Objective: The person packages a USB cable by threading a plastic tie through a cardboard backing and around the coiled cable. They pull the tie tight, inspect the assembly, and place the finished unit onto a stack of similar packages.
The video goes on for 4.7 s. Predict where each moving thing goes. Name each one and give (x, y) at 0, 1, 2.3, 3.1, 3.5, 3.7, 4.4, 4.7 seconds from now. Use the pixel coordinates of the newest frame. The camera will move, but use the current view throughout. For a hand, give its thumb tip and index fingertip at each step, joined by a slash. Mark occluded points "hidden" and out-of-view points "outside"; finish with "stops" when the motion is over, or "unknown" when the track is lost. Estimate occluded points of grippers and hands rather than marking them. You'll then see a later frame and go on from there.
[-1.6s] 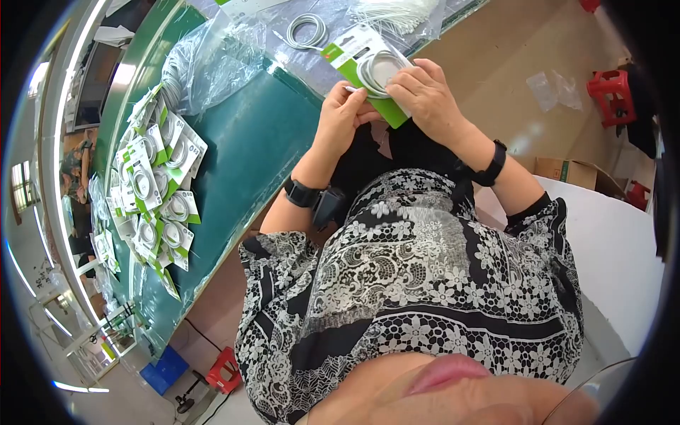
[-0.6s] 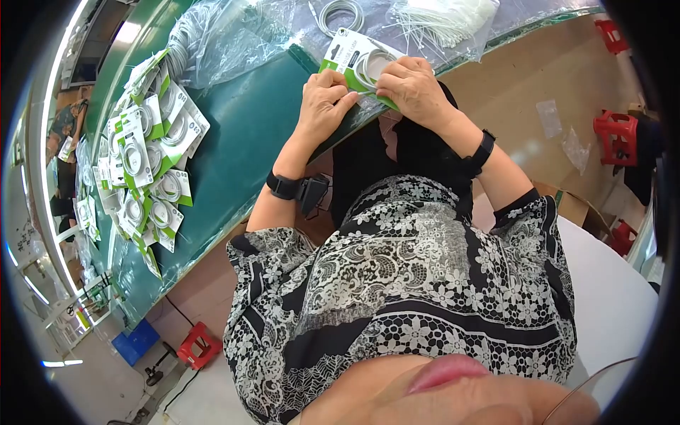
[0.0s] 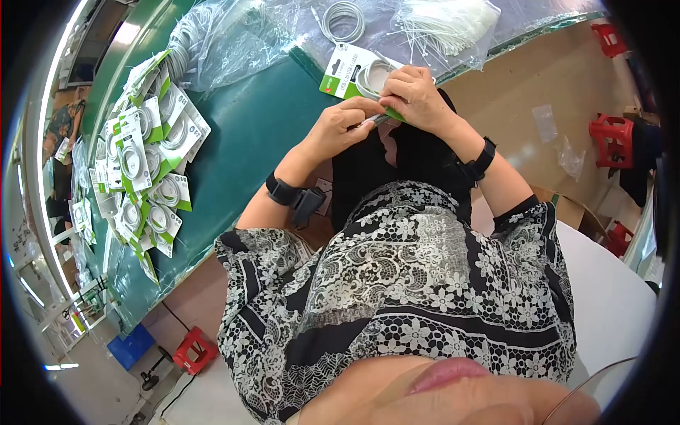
green and white cardboard backing card: (367, 81) (379, 82) (392, 80) (381, 98) (330, 102) (332, 99) (331, 99) (347, 53)
coiled white USB cable: (376, 80) (392, 79) (409, 75) (392, 100) (328, 103) (332, 100) (331, 99) (337, 58)
white plastic zip tie: hidden hidden hidden hidden hidden hidden (416, 32) (403, 17)
left hand: (372, 124)/(362, 127) (379, 105)/(391, 98) (393, 94)/(388, 72) (370, 120)/(366, 101) (308, 123)/(304, 108) (312, 121)/(308, 104) (311, 121)/(307, 104) (320, 84)/(330, 71)
right hand: (385, 101)/(390, 96) (409, 107)/(411, 98) (421, 105)/(419, 82) (397, 126)/(397, 117) (446, 59)/(446, 52) (432, 33)/(432, 30) (424, 31)/(422, 30) (409, 24)/(409, 18)

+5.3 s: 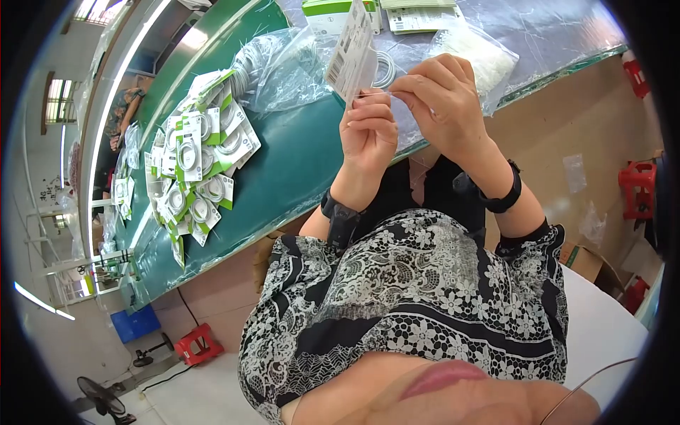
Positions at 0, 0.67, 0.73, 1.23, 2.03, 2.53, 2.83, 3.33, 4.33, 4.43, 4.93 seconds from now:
green and white cardboard backing card: (353, 55) (351, 54) (351, 54) (385, 55) (400, 74) (387, 75) (397, 88) (390, 90) (442, 137) (441, 139) (447, 147)
coiled white USB cable: hidden hidden hidden (375, 59) (418, 73) (405, 74) (416, 88) (407, 89) hidden hidden hidden
white plastic zip tie: (380, 92) (380, 95) (380, 95) hidden hidden (428, 91) (421, 104) (411, 124) (429, 98) (423, 101) (426, 95)
left hand: (352, 92)/(360, 91) (351, 93)/(358, 92) (352, 94)/(359, 93) (357, 86)/(383, 76) (398, 97)/(391, 74) (390, 101)/(382, 80) (400, 113)/(398, 95) (387, 114)/(383, 92) (421, 142)/(418, 117) (421, 144)/(417, 117) (423, 145)/(423, 122)
right hand: (405, 91)/(404, 87) (403, 94)/(402, 91) (401, 94)/(401, 91) (407, 92)/(404, 84) (445, 70)/(471, 38) (425, 91)/(433, 64) (416, 116)/(413, 102) (426, 133)/(415, 127) (438, 119)/(426, 102) (440, 120)/(424, 106) (446, 137)/(419, 125)

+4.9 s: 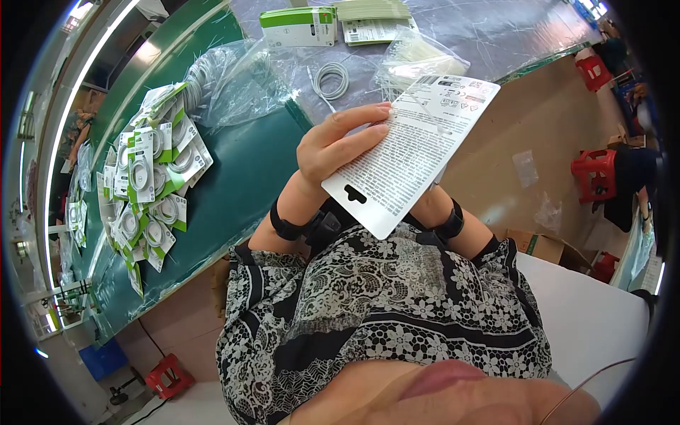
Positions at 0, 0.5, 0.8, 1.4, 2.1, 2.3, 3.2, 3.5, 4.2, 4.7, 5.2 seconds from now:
green and white cardboard backing card: (411, 149) (413, 149) (410, 152) (372, 104) (364, 99) (364, 100) (364, 103) (368, 107) (379, 107) (382, 112) (367, 120)
white plastic zip tie: (385, 102) (393, 116) (398, 125) (411, 148) (400, 130) (396, 130) (393, 128) (392, 127) (384, 133) stops
left hand: (387, 149)/(388, 126) (385, 149)/(389, 128) (384, 152)/(389, 132) (370, 132)/(356, 105) (365, 127)/(344, 99) (364, 128)/(343, 102) (366, 130)/(347, 105) (370, 134)/(353, 112) (359, 127)/(364, 110) (363, 130)/(367, 114) (369, 137)/(366, 118)
right hand: (404, 142)/(378, 132) (393, 149)/(370, 142) (410, 171)/(392, 153) (425, 139)/(430, 133) (413, 131)/(412, 122) (412, 131)/(411, 122) (408, 132)/(406, 125) (406, 132)/(408, 125) (407, 122)/(413, 104) (384, 133)/(394, 107) (406, 107)/(419, 76)

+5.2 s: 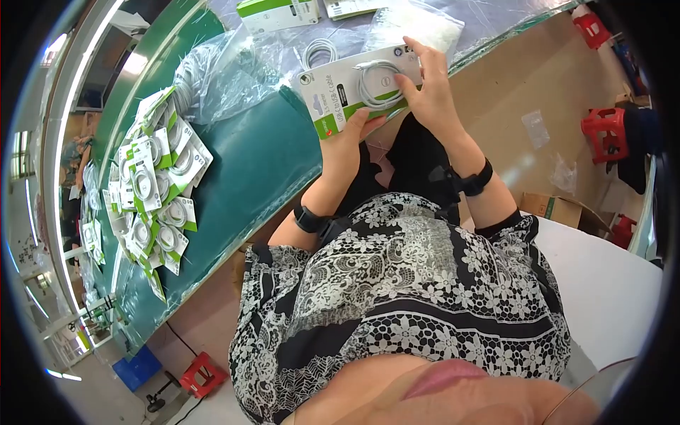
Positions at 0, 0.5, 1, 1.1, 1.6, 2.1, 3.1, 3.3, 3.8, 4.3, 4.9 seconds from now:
green and white cardboard backing card: (359, 91) (350, 85) (365, 94) (367, 100) (392, 135) (398, 166) (360, 103) (375, 110) (383, 115) (368, 94) (356, 93)
coiled white USB cable: (380, 85) (369, 81) (380, 99) (384, 107) (402, 142) (406, 183) (378, 112) (382, 117) (389, 119) (384, 104) (368, 97)
white plastic zip tie: (386, 104) (374, 100) hidden hidden hidden hidden hidden (408, 127) (419, 127) hidden hidden
left hand: (364, 109)/(358, 90) (347, 99)/(349, 84) (353, 102)/(359, 90) (351, 103)/(360, 93) (365, 121)/(380, 121) (375, 150)/(385, 154) (363, 125)/(363, 108) (360, 126)/(363, 108) (361, 125)/(368, 114) (367, 111)/(362, 97) (373, 108)/(379, 95)
right hand: (400, 73)/(408, 38) (393, 75)/(392, 43) (377, 96)/(361, 91) (379, 102)/(363, 98) (390, 138)/(382, 134) (395, 172)/(391, 170) (395, 131)/(395, 115) (426, 97)/(426, 79) (393, 124)/(381, 102) (400, 103)/(397, 86) (389, 89)/(389, 67)

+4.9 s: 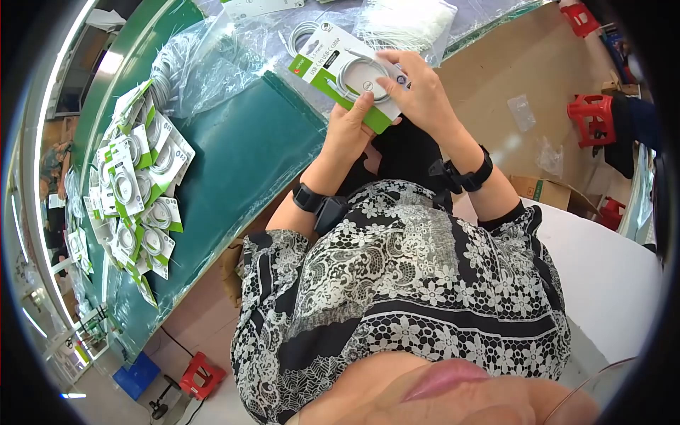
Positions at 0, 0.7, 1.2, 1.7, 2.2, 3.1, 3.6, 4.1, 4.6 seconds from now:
green and white cardboard backing card: (351, 76) (354, 74) (343, 90) (320, 120) (288, 94) (289, 87) (313, 66) (308, 50) (318, 57)
coiled white USB cable: (363, 81) (368, 84) (361, 99) (327, 126) hidden hidden (311, 72) (329, 65) (338, 71)
white plastic zip tie: hidden hidden hidden hidden (332, 66) (305, 116) hidden hidden hidden
left hand: (369, 93)/(374, 79) (376, 98)/(378, 87) (367, 113)/(365, 102) (324, 139)/(321, 123) (291, 106)/(304, 100) (298, 101)/(304, 100) (298, 87)/(324, 67) (330, 79)/(317, 61) (337, 80)/(325, 64)
right hand: (387, 72)/(387, 50) (395, 51)/(392, 49) (371, 87)/(371, 76) (387, 44)/(389, 41) (358, 69)/(357, 62) (335, 107)/(325, 103) (358, 84)/(349, 72) (376, 62)/(370, 39) (355, 68)/(356, 44)

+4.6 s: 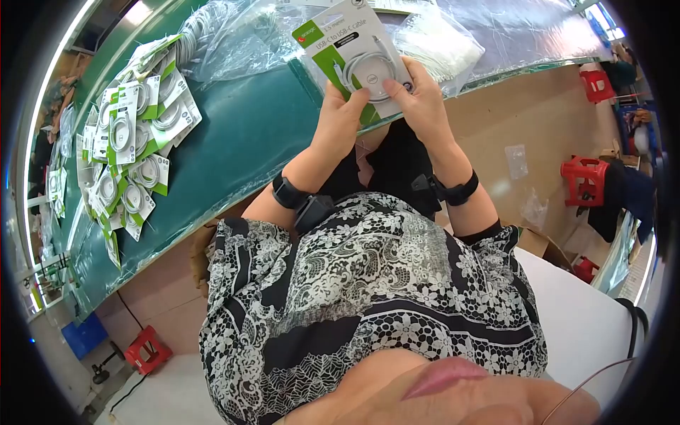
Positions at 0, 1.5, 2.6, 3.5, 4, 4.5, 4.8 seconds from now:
green and white cardboard backing card: (356, 58) (456, 144) (458, 172) (458, 185) (407, 55) (376, 40) (385, 45)
coiled white USB cable: (370, 76) hidden hidden hidden (411, 81) (390, 63) (399, 70)
white plastic zip tie: hidden (447, 93) (463, 123) (465, 126) hidden hidden hidden
white plastic zip tie: hidden (385, 88) (397, 101) (406, 113) (420, 112) (409, 93) (404, 96)
left hand: (367, 84)/(359, 67) (399, 110)/(411, 94) (412, 134)/(416, 112) (407, 138)/(423, 127) (386, 108)/(387, 84) (385, 84)/(373, 60) (388, 93)/(373, 71)
right hand: (387, 78)/(394, 57) (456, 133)/(431, 99) (429, 130)/(387, 121) (464, 141)/(406, 125) (445, 118)/(432, 105) (428, 98)/(432, 92) (418, 101)/(422, 96)

